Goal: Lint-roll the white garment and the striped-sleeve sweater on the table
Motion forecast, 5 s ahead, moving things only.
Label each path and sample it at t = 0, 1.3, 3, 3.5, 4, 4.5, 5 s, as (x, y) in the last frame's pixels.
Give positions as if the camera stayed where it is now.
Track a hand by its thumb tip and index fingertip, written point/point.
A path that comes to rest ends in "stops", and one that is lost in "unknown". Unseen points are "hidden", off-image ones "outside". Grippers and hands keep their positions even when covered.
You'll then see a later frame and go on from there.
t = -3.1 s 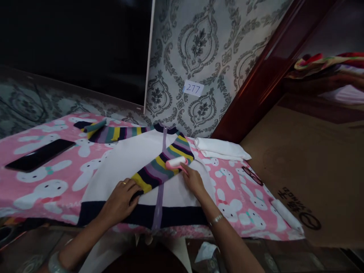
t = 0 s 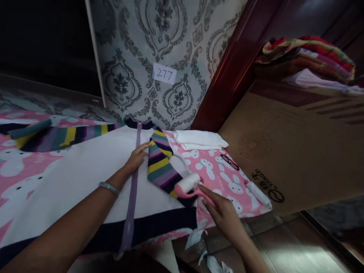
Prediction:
white sweater with striped sleeves: (121, 182) (116, 182) (122, 180) (108, 189) (112, 187) (115, 185) (116, 184)
pink lint roller: (191, 187) (214, 164) (216, 167) (216, 167) (213, 165) (189, 155) (143, 131)
right hand: (202, 199)/(196, 185) (217, 173)/(219, 164) (193, 187)/(192, 180) (149, 199)/(143, 191) (215, 178)/(219, 171) (196, 168)/(196, 157) (150, 135)/(149, 129)

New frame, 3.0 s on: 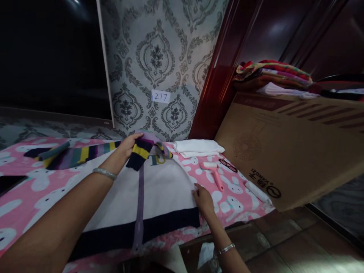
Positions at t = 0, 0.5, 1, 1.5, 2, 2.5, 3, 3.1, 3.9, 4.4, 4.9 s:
white sweater with striped sleeves: (131, 190) (121, 195) (123, 196) (125, 194) (126, 193) (126, 193) (126, 193) (126, 193) (124, 198) (123, 197) (120, 201)
pink lint roller: (213, 168) (213, 168) (212, 169) (188, 161) (146, 144) (166, 173) (163, 181) (157, 174) (152, 164) (130, 155) (115, 164)
right hand: (195, 190)/(194, 184) (156, 201)/(150, 195) (215, 182)/(219, 174) (195, 172)/(195, 162) (153, 147)/(152, 142) (179, 182)/(174, 172) (176, 189)/(171, 177) (169, 182)/(165, 171) (166, 169)/(162, 160) (140, 159)/(136, 153) (130, 167)/(126, 158)

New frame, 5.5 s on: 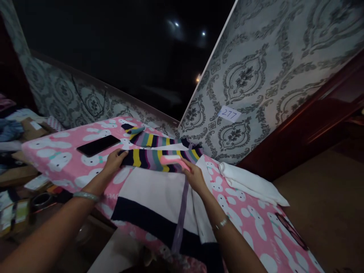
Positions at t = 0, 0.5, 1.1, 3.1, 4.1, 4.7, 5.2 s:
white sweater with striped sleeves: (168, 190) (165, 191) (166, 192) hidden (177, 191) stops
pink lint roller: (173, 160) (165, 176) (154, 175) hidden hidden hidden (183, 173)
right hand: (182, 170)/(179, 159) (175, 183)/(170, 171) (167, 182)/(159, 170) unknown

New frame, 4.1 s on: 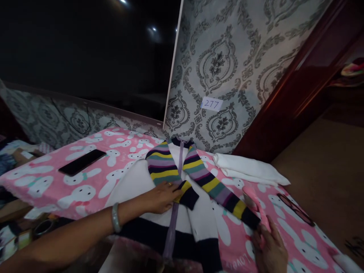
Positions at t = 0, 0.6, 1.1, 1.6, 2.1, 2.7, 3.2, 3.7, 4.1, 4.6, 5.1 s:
pink lint roller: hidden hidden (171, 175) (165, 167) (180, 204) (196, 239) (170, 199) (179, 175) (162, 144) (178, 171) (154, 158)
left hand: (171, 202)/(184, 192) (167, 200)/(173, 200) (153, 229)/(167, 218) (152, 230)/(163, 221) (142, 201)/(147, 196) (141, 203)/(146, 193) (140, 203)/(144, 194) (144, 194)/(149, 179) (146, 201)/(155, 187) (147, 202)/(154, 189) (143, 200)/(151, 189)

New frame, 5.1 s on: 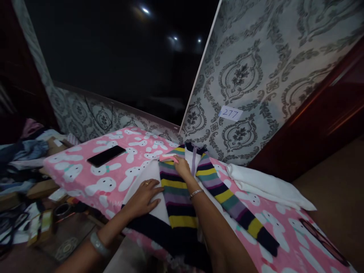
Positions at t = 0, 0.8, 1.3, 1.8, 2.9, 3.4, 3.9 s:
white sweater with striped sleeves: (177, 197) (177, 197) (177, 197) (179, 190) (175, 196) (175, 193) (181, 193)
pink lint roller: (169, 159) (193, 205) (221, 262) (296, 221) (286, 232) (286, 232) hidden
left hand: (158, 198)/(165, 189) (159, 193)/(167, 185) (159, 192)/(166, 185) (164, 204)/(180, 204) (153, 136)/(155, 134) unknown
right hand: (176, 163)/(172, 155) (210, 225)/(200, 203) outside/(238, 267) (306, 241)/(308, 231) (252, 227)/(254, 216) (247, 218)/(243, 214) (270, 184)/(259, 178)

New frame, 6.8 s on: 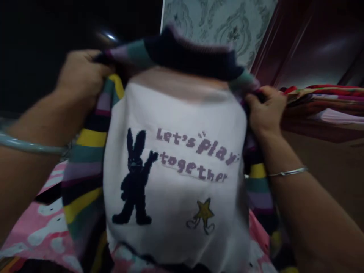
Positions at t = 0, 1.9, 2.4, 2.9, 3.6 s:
white sweater with striped sleeves: (176, 159) (169, 199) (168, 197) stops
left hand: (123, 77)/(121, 75) (129, 185)/(119, 188) (132, 195)/(129, 192) (112, 207)/(112, 200) (155, 260)/(167, 231)
right hand: (243, 98)/(243, 100) (220, 217)/(218, 210) (215, 220)/(214, 207) (236, 230)/(234, 220) (261, 226)/(261, 215)

